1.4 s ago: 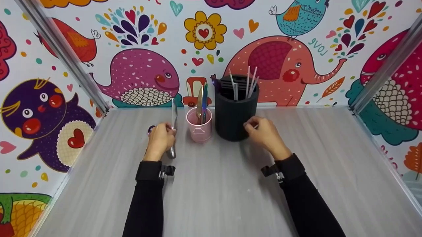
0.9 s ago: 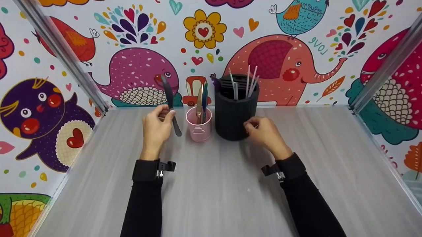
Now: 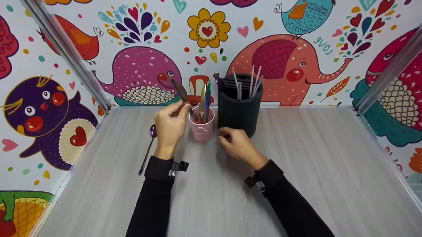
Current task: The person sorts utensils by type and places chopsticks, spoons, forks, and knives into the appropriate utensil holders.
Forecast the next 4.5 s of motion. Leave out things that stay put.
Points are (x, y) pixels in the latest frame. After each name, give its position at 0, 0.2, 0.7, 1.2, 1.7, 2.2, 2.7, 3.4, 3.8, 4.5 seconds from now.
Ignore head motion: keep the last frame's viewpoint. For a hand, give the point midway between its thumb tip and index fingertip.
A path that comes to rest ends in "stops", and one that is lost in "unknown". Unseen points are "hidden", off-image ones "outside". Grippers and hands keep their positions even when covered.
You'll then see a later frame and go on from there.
silver table knife: (186, 102) (191, 104) (199, 109) (198, 110) (196, 109) stops
long purple spoon: (148, 149) (148, 149) (148, 149) (148, 149) (148, 149) (148, 149) (151, 148) (153, 147) (153, 147) (174, 133)
left hand: (187, 105) (191, 107) (200, 118) (197, 120) (195, 118) (189, 118) (164, 130) (149, 149) (153, 149) (171, 129)
right hand: (218, 138) (215, 135) (212, 135) (211, 138) (210, 138) (211, 138) (235, 130) (252, 125) stops

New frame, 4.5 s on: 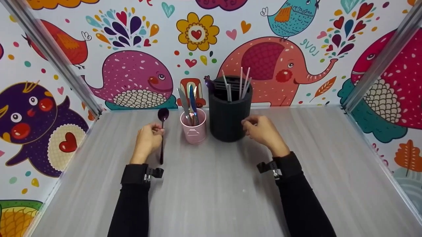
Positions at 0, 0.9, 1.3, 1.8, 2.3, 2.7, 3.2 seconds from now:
long purple spoon: (162, 136) (170, 97) (199, 75) (211, 74) (215, 83) (215, 91) hidden
left hand: (163, 132) (180, 91) (205, 68) (215, 72) (217, 87) (217, 92) (217, 94)

